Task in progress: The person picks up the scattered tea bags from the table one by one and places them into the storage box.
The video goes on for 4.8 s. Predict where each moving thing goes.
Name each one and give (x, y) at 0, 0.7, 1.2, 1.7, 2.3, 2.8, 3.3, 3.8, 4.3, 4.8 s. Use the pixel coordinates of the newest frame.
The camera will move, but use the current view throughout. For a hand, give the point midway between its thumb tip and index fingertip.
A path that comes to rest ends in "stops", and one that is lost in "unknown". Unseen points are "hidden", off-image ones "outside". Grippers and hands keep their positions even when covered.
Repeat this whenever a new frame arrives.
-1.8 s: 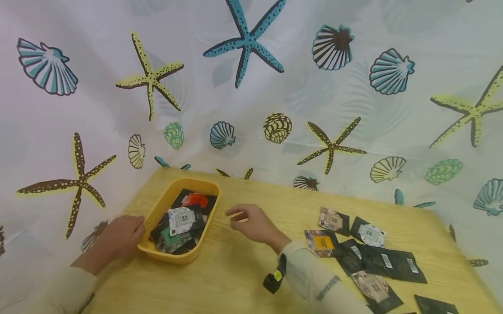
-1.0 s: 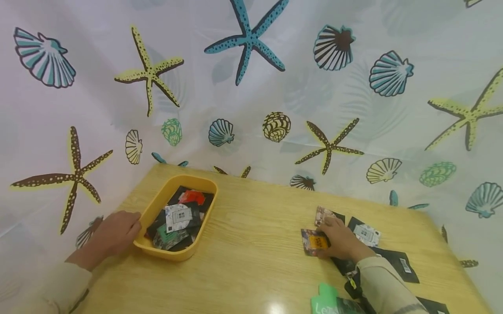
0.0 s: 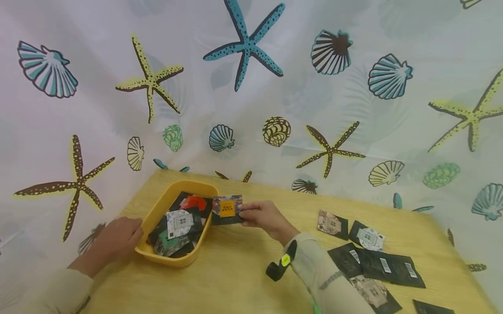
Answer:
tea bag with orange label: (228, 209) (190, 200) stops
bright green tea pouch: (317, 309) (317, 309) (317, 309) (327, 308) (311, 306) (268, 256) (207, 219) (165, 228) stops
right hand: (242, 210) (217, 214) (280, 252) (324, 303) (313, 279) (285, 235) (225, 205) (206, 197) (305, 220) (347, 255)

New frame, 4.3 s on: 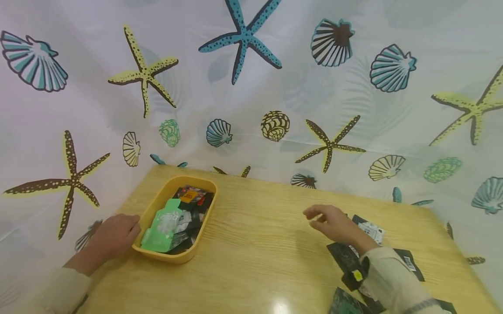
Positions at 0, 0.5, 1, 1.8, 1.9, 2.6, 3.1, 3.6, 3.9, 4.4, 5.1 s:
black tea bag with barcode: (341, 256) (346, 254) (346, 253) (297, 232) (272, 224) (177, 235) stops
dark tea bag with green label: (346, 304) (346, 304) (346, 304) (346, 304) (346, 304) (346, 304) (346, 304) (342, 310) (337, 310) (265, 262) (190, 209)
right hand: (304, 216) (346, 251) (347, 245) (309, 226) (287, 220) (216, 217) (313, 242) (336, 298) (333, 298) (275, 245) (212, 204)

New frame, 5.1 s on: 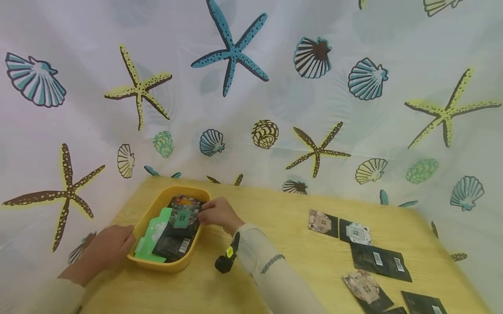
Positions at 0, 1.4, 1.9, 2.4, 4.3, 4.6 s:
black tea bag with barcode: (395, 265) (387, 256) (376, 248) (364, 221) (182, 209) (182, 209)
black tea bag with barcode: (368, 258) (368, 258) (368, 258) (368, 258) (368, 258) (343, 246)
right hand: (206, 210) (379, 256) (375, 251) (368, 227) (349, 222) unknown

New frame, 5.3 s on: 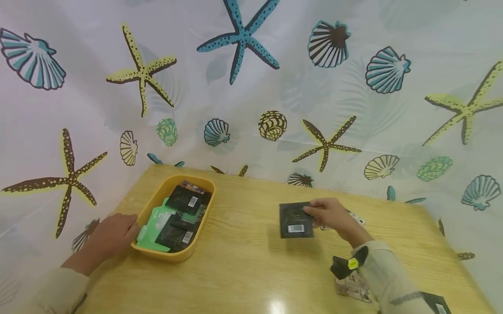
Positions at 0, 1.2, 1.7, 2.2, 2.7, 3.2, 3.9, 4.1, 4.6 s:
black tea bag with barcode: (296, 220) (164, 223) stops
black tea bag with beige label: (354, 286) (354, 286) (345, 279) (340, 269) (304, 252) (218, 200) (173, 198) stops
black tea bag with white label: (355, 218) (355, 218) (355, 218) (355, 218) (355, 218) (355, 218) (355, 218) (355, 218) (344, 226)
right hand: (303, 207) (242, 220) (338, 266) (336, 264) (307, 239) (233, 203) (235, 194) (287, 193) (354, 216)

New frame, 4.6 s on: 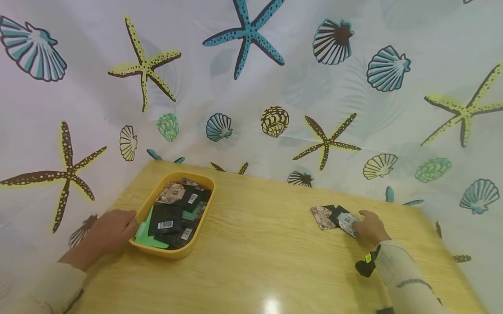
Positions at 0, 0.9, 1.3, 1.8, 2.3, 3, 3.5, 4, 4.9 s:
black tea bag with white label: (346, 221) (304, 198) (208, 203) (189, 227) stops
black tea bag with beige label: (324, 217) (324, 217) (324, 217) (324, 217) (324, 213) (275, 207) (186, 212) (173, 217) (173, 217)
right hand: (353, 213) (308, 197) (220, 207) (233, 207) (326, 206) (282, 201) (205, 202) (263, 190) unknown

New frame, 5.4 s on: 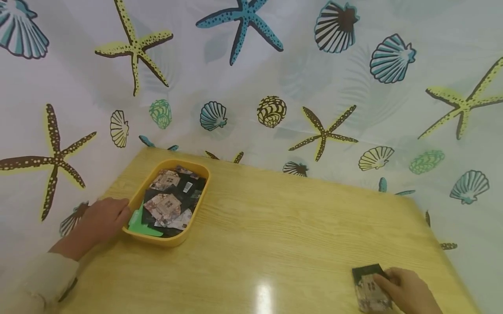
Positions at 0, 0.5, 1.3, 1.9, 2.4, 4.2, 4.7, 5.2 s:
black tea bag with beige label: (371, 289) (263, 209) (190, 188) stops
black tea bag with barcode: (412, 289) (412, 289) (412, 289) (412, 289) (397, 287) (157, 208) stops
right hand: (370, 276) (275, 204) (230, 183) unknown

